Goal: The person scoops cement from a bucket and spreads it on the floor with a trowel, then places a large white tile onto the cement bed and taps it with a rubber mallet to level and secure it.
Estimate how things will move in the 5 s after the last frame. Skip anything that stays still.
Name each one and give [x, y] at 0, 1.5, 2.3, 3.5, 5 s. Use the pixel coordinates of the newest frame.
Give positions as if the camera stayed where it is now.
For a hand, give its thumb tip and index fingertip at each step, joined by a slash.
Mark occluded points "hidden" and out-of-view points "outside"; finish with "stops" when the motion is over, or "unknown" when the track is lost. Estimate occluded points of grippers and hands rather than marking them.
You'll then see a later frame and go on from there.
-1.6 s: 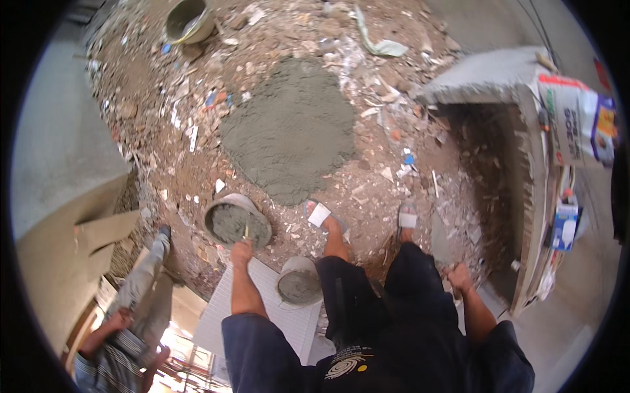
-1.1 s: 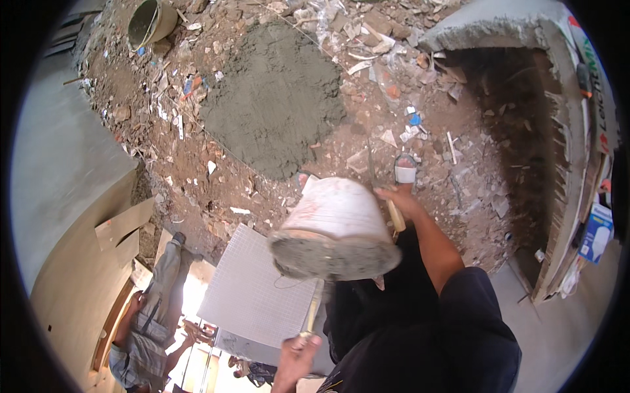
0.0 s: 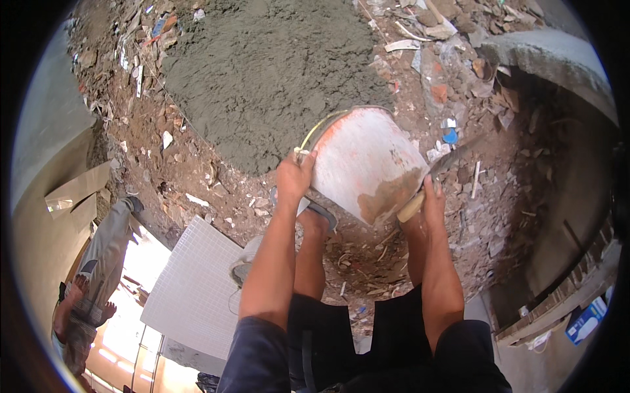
steel trowel with wooden handle: [435, 175] [401, 243] [405, 143] [331, 143] [398, 111]
white cement bucket with yellow handle: [366, 167] [114, 162] [118, 217] hidden hidden
left hand: [314, 152]/[305, 160] [142, 175]/[136, 177] [342, 335]/[337, 326] [307, 232]/[309, 228] [285, 243]/[276, 241]
right hand: [426, 180]/[421, 176] [398, 283]/[413, 273] [415, 185]/[422, 176] [348, 174]/[354, 164] [419, 136]/[432, 131]

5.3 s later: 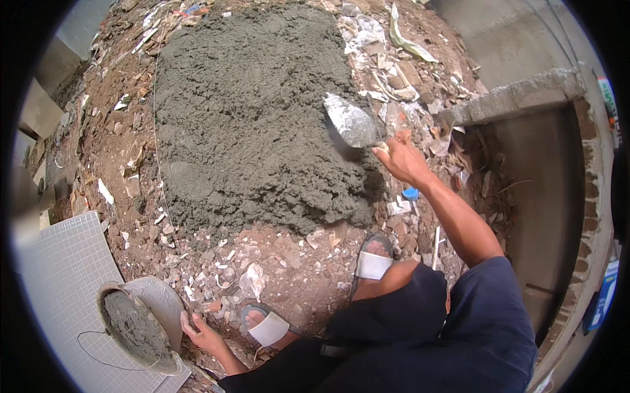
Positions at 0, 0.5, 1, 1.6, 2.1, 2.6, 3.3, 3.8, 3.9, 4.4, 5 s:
steel trowel with wooden handle: [356, 128] [332, 147] [351, 79] [388, 149] [336, 228] [347, 43] [364, 91] [365, 78] [354, 81] [315, 186] [280, 171]
left hand: [192, 315]/[183, 312] [202, 303]/[193, 301] [207, 305]/[201, 303] [205, 302]/[199, 300] [200, 309]/[195, 305] [205, 314]/[201, 312] [214, 317]/[208, 315] [206, 311]/[200, 307] [204, 312]/[197, 308] [197, 303]/[190, 299] [207, 303]/[200, 298]
right hand: [376, 147]/[389, 148] [365, 167]/[375, 160] [364, 94]/[375, 97] [405, 182]/[412, 177] [356, 239]/[361, 228] [351, 75]/[361, 68] [387, 94]/[391, 102] [382, 108]/[391, 104] [368, 111]/[375, 106] [347, 208]/[349, 200] [320, 188]/[322, 179]

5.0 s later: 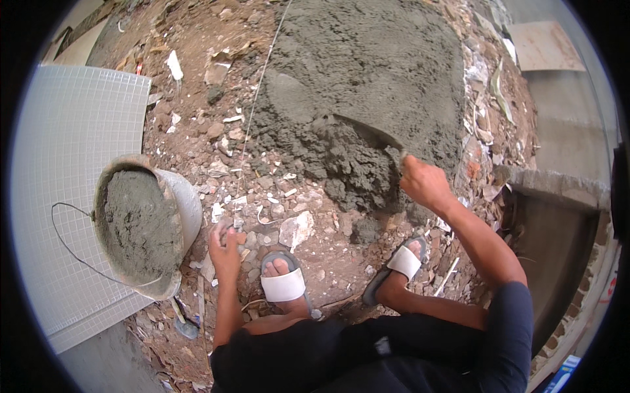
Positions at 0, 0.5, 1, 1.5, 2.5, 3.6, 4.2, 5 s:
steel trowel with wooden handle: [380, 140] [375, 174] [302, 162] [318, 148] [319, 125] [312, 90] [328, 55] [397, 150]
left hand: [229, 232]/[221, 223] [240, 231]/[239, 227] [242, 229]/[242, 226] [243, 226]/[243, 223] [243, 225]/[244, 222] [244, 231]/[244, 228] [234, 235]/[229, 227] [218, 234]/[208, 225]
right hand: [409, 173]/[413, 165] [369, 207]/[374, 205] [314, 193]/[325, 193] [332, 166]/[345, 172] [348, 139]/[364, 136] [324, 106]/[336, 109] [351, 70]/[366, 68] [421, 174]/[432, 176]

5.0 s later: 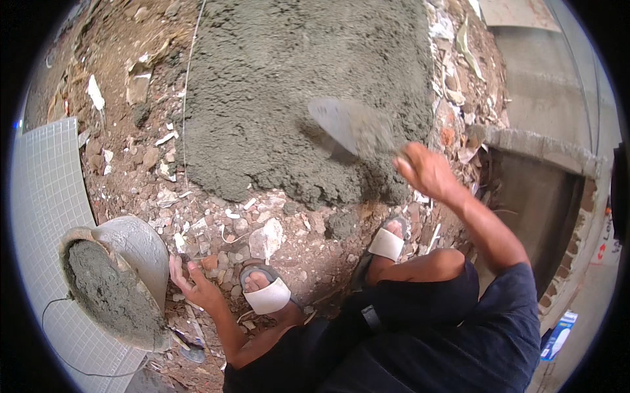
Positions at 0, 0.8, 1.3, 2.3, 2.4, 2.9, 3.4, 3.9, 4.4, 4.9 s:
steel trowel with wooden handle: [362, 133] [376, 132] [372, 181] outside outside outside outside [336, 2] [452, 155] [414, 153]
left hand: [188, 265]/[176, 257] [200, 266]/[186, 260] [209, 263]/[192, 253] [133, 92]/[112, 96] [137, 93]/[114, 97] [145, 94]/[117, 96] [145, 99]/[115, 98] [140, 98]/[112, 100] [130, 90]/[106, 93] [135, 91]/[110, 93]
right hand: [394, 159]/[406, 157] [398, 151]/[404, 146] [389, 200]/[392, 190] outside outside outside outside [366, 15]/[380, 24] [443, 179]/[446, 185] [406, 184]/[415, 187]

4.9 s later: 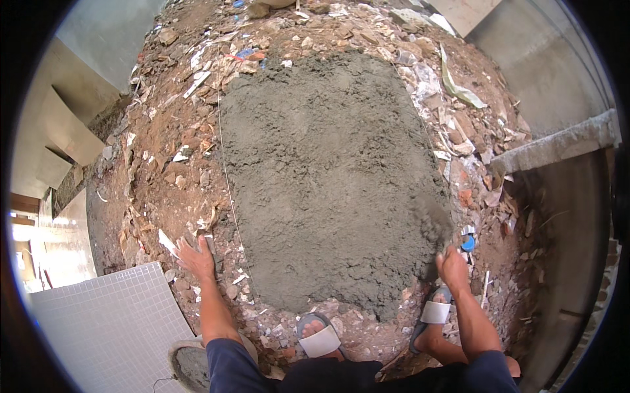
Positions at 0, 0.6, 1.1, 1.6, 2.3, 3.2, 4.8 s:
steel trowel with wooden handle: [439, 228] [405, 156] [392, 109] [368, 101] [292, 216] [226, 370] [275, 123]
left hand: [201, 238]/[180, 238] [193, 202]/[173, 200] [203, 199]/[182, 197] [206, 199]/[184, 196] [264, 300]/[234, 280] outside [202, 217]/[184, 215]
right hand: [438, 258]/[447, 256] [405, 188]/[412, 194] [393, 108]/[394, 118] [366, 106]/[371, 115] [340, 233]/[336, 211] [236, 374]/[231, 364] [293, 130]/[299, 124]

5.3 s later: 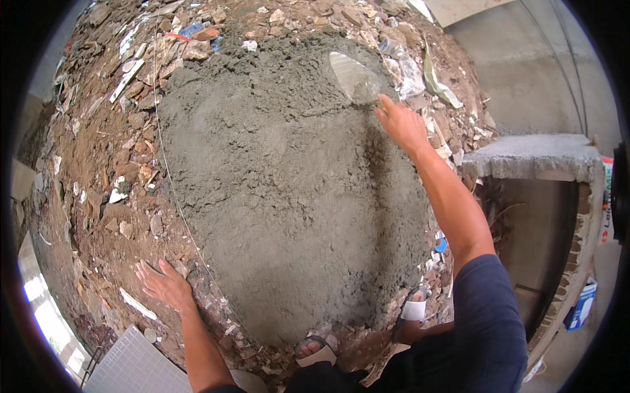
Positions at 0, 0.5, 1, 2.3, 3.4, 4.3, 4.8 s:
steel trowel with wooden handle: [360, 84] [379, 96] [243, 117] outside [369, 110] [300, 172] [252, 372]
left hand: [160, 261]/[139, 261] [164, 261]/[142, 262] [167, 259]/[144, 261] outside outside outside outside
right hand: [382, 110]/[387, 101] [384, 103]/[382, 107] [268, 149]/[277, 136] outside [394, 154]/[401, 135] [325, 188]/[323, 181] [318, 378]/[297, 370]

